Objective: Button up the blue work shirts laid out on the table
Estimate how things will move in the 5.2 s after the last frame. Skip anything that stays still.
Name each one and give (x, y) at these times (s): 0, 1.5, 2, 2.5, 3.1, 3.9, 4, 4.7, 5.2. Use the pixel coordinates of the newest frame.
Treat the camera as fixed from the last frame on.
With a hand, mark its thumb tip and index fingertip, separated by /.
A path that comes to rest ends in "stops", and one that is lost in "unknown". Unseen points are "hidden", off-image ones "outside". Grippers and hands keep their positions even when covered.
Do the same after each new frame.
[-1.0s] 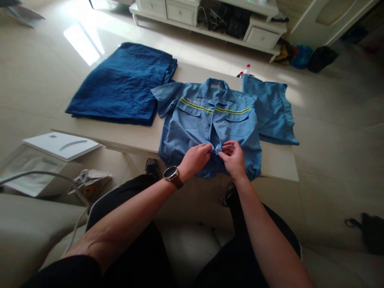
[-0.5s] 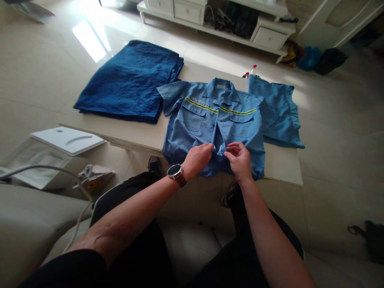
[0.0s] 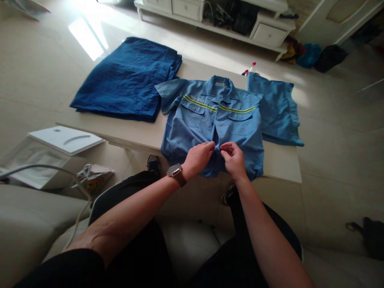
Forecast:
light blue work shirt: (214, 126) (214, 126) (214, 126) (214, 128) (213, 129) (213, 132) stops
left hand: (212, 151)/(214, 151) (213, 154)/(215, 146) (215, 155)/(216, 147) (211, 169)/(213, 165) (204, 158)/(207, 158) (207, 155)/(207, 155) (206, 156)/(206, 157) (212, 152)/(214, 152) (215, 151)/(218, 151)
right hand: (220, 150)/(222, 147) (218, 150)/(219, 153) (219, 148)/(221, 152) (214, 157)/(219, 153) (217, 161)/(209, 152) (214, 161)/(210, 153) (214, 162)/(211, 156) (223, 154)/(224, 147) (220, 154)/(223, 141)

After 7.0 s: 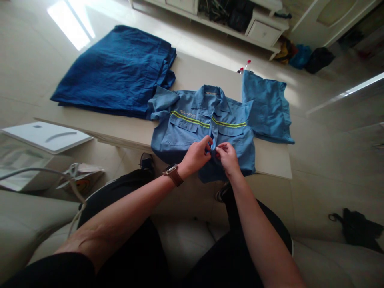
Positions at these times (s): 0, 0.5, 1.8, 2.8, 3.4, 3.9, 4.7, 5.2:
light blue work shirt: (207, 131) (206, 133) (203, 136) (202, 136) (203, 137) (202, 138) (200, 143) (202, 144)
left hand: (207, 155)/(214, 146) (205, 153)/(207, 152) (207, 146)/(211, 146) (210, 148)/(209, 140) (207, 150)/(209, 139) (206, 155)/(211, 146) (204, 149)/(206, 142) (208, 148)/(210, 146)

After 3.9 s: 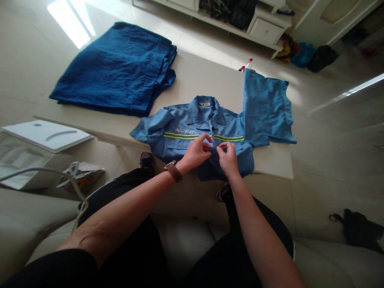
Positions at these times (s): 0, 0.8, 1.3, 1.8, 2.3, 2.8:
light blue work shirt: (203, 138) (201, 143) (202, 143) (202, 145) (203, 145) (203, 148)
left hand: (207, 155)/(212, 145) (205, 149)/(207, 141) (208, 147)/(211, 146) stops

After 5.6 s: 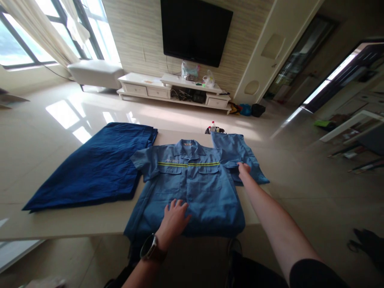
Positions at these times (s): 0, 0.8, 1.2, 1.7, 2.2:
left hand: (188, 215)/(188, 206) (185, 216)/(186, 209) (187, 222)/(187, 211) (181, 224)/(182, 215) (185, 221)/(185, 214)
right hand: (237, 159)/(237, 161) (215, 177)/(213, 168) (138, 168)/(143, 162) (153, 150)/(152, 152) (178, 162)/(182, 159)

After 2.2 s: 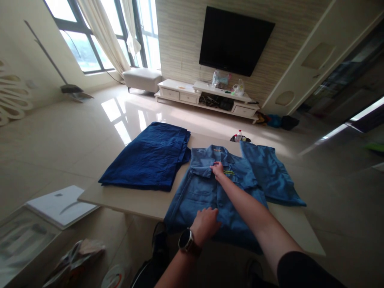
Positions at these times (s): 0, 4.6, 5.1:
light blue work shirt: (217, 195) (279, 178) (279, 178)
left hand: (220, 223)/(218, 216) (196, 183)/(193, 182) (166, 187)/(167, 181)
right hand: (209, 166)/(213, 164) (263, 204)/(266, 209) (293, 248)/(295, 248)

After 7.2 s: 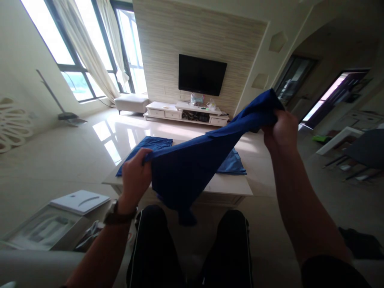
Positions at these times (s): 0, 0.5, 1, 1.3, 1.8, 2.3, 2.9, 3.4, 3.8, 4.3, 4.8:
dark blue work shirt: (195, 164) (197, 160) (191, 127) (190, 105) (196, 168) (193, 173) (192, 173) (192, 167) stops
left hand: (149, 157)/(153, 154) (154, 126)/(153, 125) (167, 81)/(164, 83) (166, 73)/(159, 73) (170, 180)/(174, 179) (173, 201)/(175, 200) (196, 207)/(195, 212) (196, 182)/(194, 183) (195, 179)/(193, 182) (198, 179)/(196, 181) (199, 179)/(196, 182)
right hand: (271, 108)/(272, 109) (260, 114)/(259, 113) (238, 89)/(231, 89) (241, 83)/(237, 83) (231, 188)/(229, 186) (214, 199)/(214, 201) (196, 201)/(194, 200) (196, 179)/(200, 179) (197, 182)/(199, 183) stops

